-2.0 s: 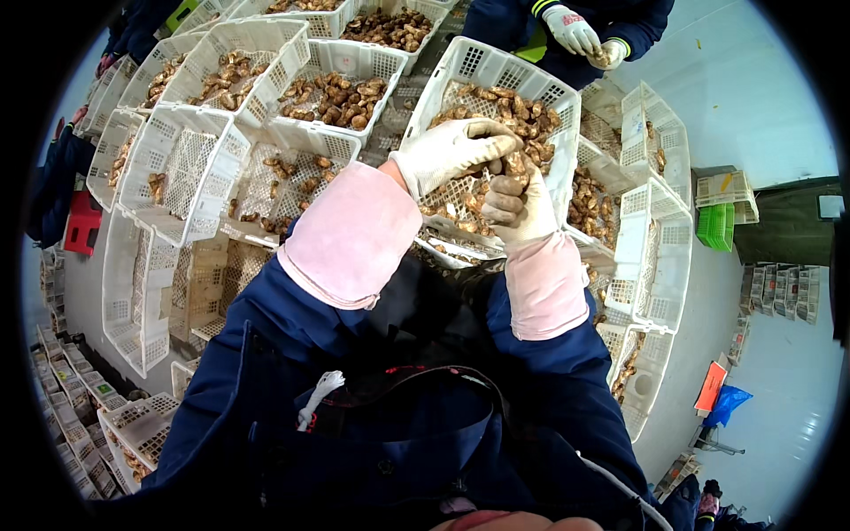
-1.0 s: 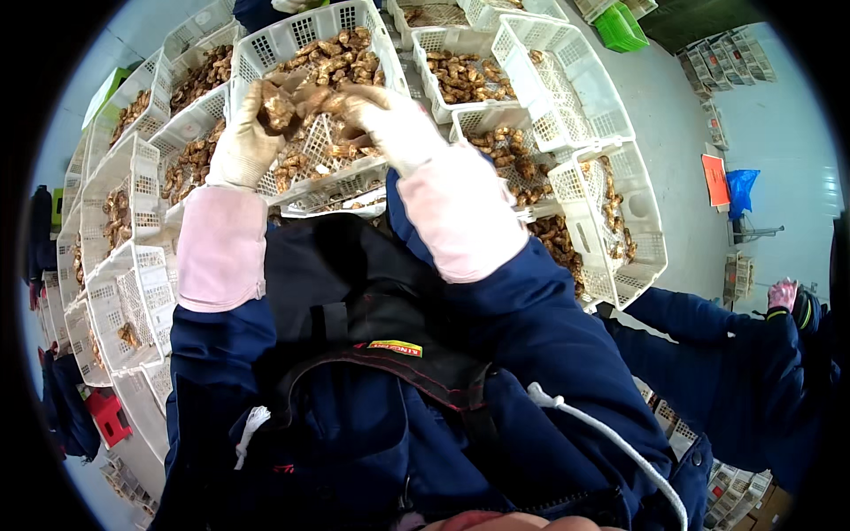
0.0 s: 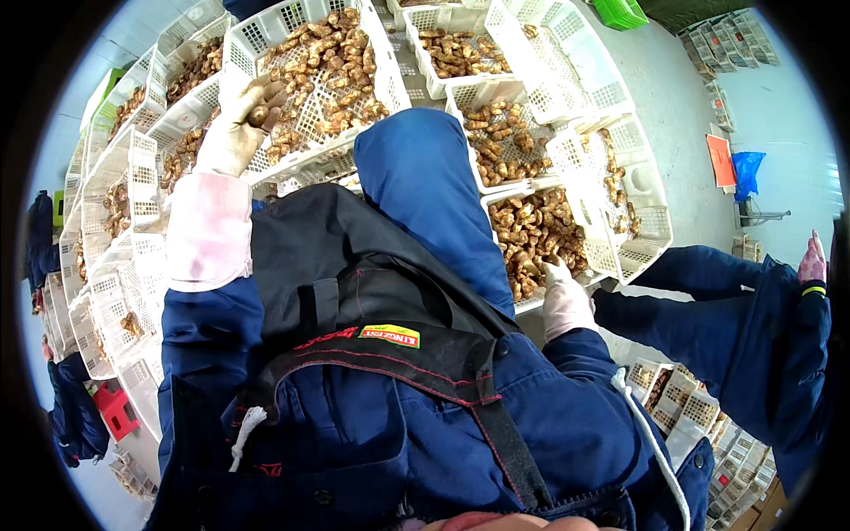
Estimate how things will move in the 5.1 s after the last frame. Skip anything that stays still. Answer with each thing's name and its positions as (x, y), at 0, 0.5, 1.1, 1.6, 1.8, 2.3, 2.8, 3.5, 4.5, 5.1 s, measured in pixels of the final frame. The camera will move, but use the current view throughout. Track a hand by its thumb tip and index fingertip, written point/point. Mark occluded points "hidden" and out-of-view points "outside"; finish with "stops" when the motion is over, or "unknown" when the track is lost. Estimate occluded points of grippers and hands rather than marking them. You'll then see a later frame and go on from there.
brown matsutake mushroom: (260, 110) (272, 103) (299, 95) (355, 37) (500, 67) hidden hidden hidden hidden hidden
left hand: (249, 94)/(260, 83) (269, 88)/(289, 78) (278, 91)/(290, 94) (243, 74)/(268, 86) (214, 84)/(241, 83) (124, 138)/(137, 117) (143, 157)/(160, 130) (159, 124)/(176, 103) (160, 132)/(180, 107) (164, 130)/(182, 106)
right hand: (536, 255)/(544, 245) (410, 60)/(406, 43) (303, 99)/(298, 83) (378, 43)/(384, 39) (507, 75)/(509, 68) (504, 93)/(514, 80) (337, 63)/(335, 38) (325, 101)/(328, 90) (337, 88)/(338, 85) (326, 110)/(317, 98)

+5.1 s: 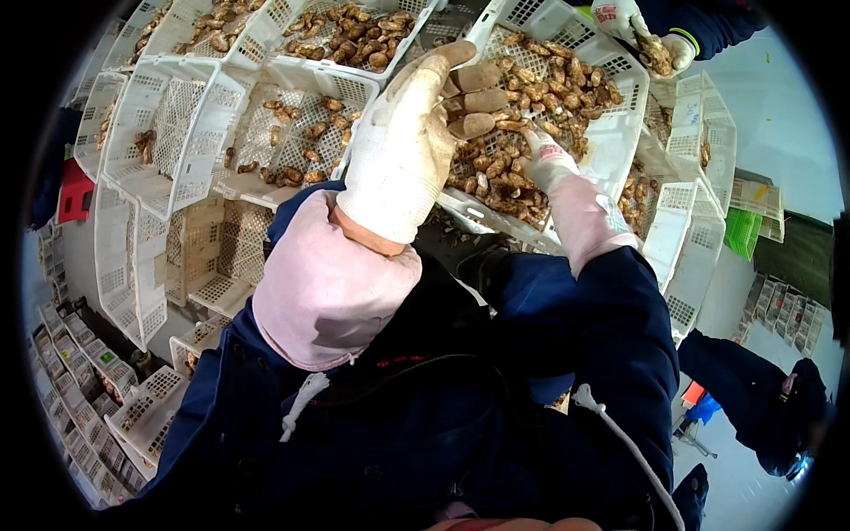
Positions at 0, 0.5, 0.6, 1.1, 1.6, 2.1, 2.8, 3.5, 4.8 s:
brown matsutake mushroom: hidden (538, 130) (545, 131) (565, 139) (548, 136) (568, 150) (557, 176) (530, 175) (481, 144)
left hand: (429, 59)/(470, 52) (452, 60)/(480, 54) (471, 65)/(495, 61) (558, 157)/(559, 150) (551, 155)/(542, 130) (557, 161)/(565, 165) (578, 185)/(574, 159) (552, 178)/(545, 157) (497, 88)/(520, 88)
right hand: (524, 157)/(524, 132) (536, 145)/(539, 134) (559, 127)/(554, 117) (586, 151)/(586, 123) (568, 169)/(567, 148) (574, 158)/(556, 133) (554, 207)/(557, 190) (550, 206)/(552, 177) (543, 137)/(535, 133)

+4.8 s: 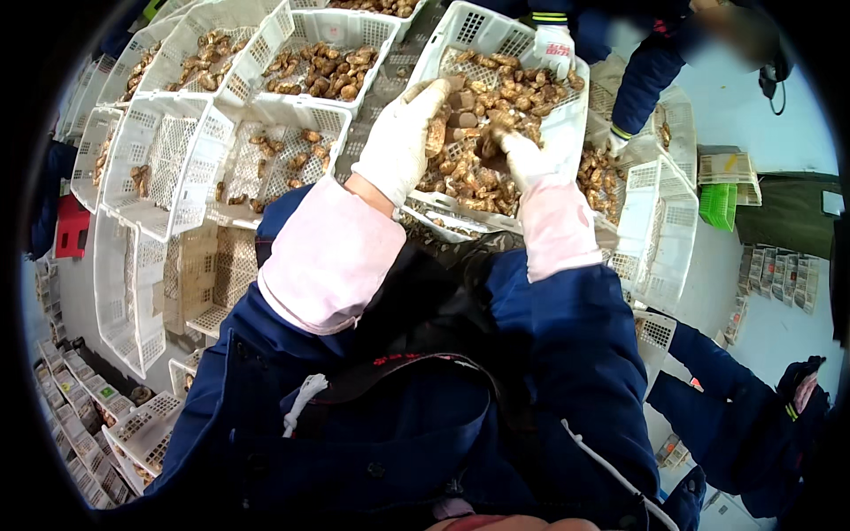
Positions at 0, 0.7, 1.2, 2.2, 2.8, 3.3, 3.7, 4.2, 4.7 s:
brown matsutake mushroom: (436, 135) (488, 134) (485, 123) (483, 118) (469, 120) (479, 123) (468, 110) (464, 102) (505, 128)
brown matsutake mushroom: (501, 127) (497, 161) (515, 148) (509, 140) (488, 152) (487, 176) (497, 169) (475, 141) (520, 152)
left hand: (440, 86)/(461, 86) (496, 136)/(495, 126) (495, 132)/(489, 117) (487, 136)/(496, 103) (484, 119)/(477, 116) (492, 135)/(484, 125) (475, 111)/(479, 110) (458, 97)/(465, 87) (513, 128)/(517, 114)
right hand: (495, 133)/(491, 133) (483, 169)/(480, 151) (508, 164)/(528, 126) (503, 166)/(516, 128) (508, 161)/(488, 155) (479, 182)/(494, 175) (487, 172)/(493, 164) (474, 162)/(477, 142) (524, 166)/(517, 145)

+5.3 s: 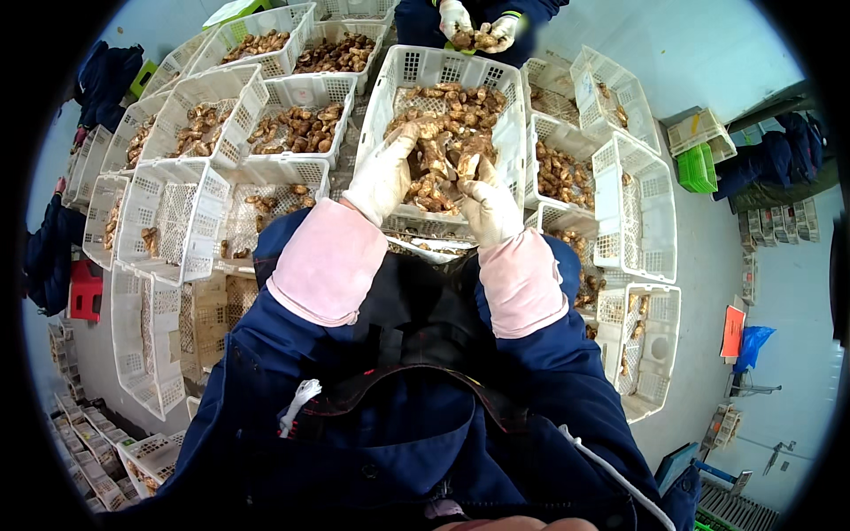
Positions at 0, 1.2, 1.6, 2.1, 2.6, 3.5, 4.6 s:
brown matsutake mushroom: (424, 129) (425, 138) (434, 158) (453, 184) (650, 254) hidden hidden
left hand: (410, 124)/(432, 118) (406, 134)/(419, 124) (437, 154)/(441, 142) (444, 152)/(453, 145) (415, 137)/(426, 136) (391, 160)/(389, 161) (395, 169)/(390, 168)
right hand: (465, 183)/(466, 145) (598, 232)/(597, 208) (441, 196)/(458, 169) (448, 194)/(438, 187) (645, 266)/(632, 259) (535, 367)/(548, 353) (553, 381)/(563, 370)

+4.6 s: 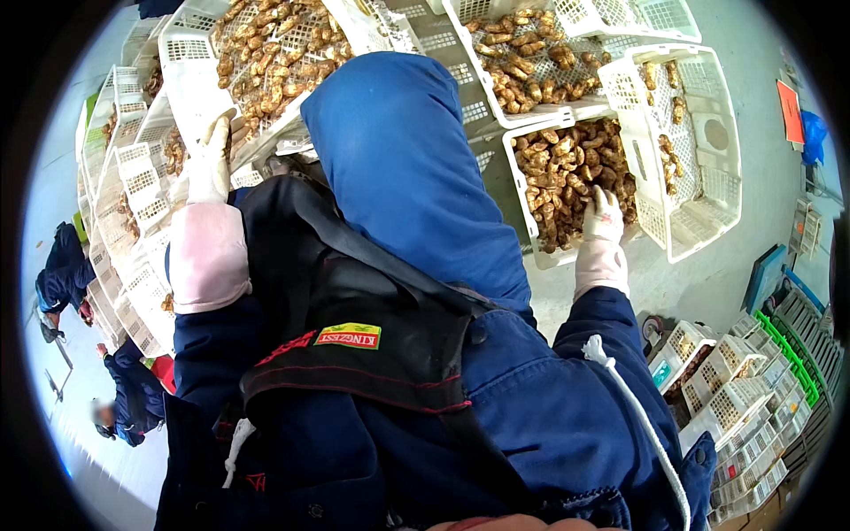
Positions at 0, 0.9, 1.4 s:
brown matsutake mushroom: (591, 186) (590, 163) (496, 89)
left hand: (223, 118)/(232, 111) (226, 114)/(237, 104) (194, 126)/(210, 89)
right hand: (590, 204)/(597, 186) (592, 179)/(578, 167) (501, 118)/(477, 115)

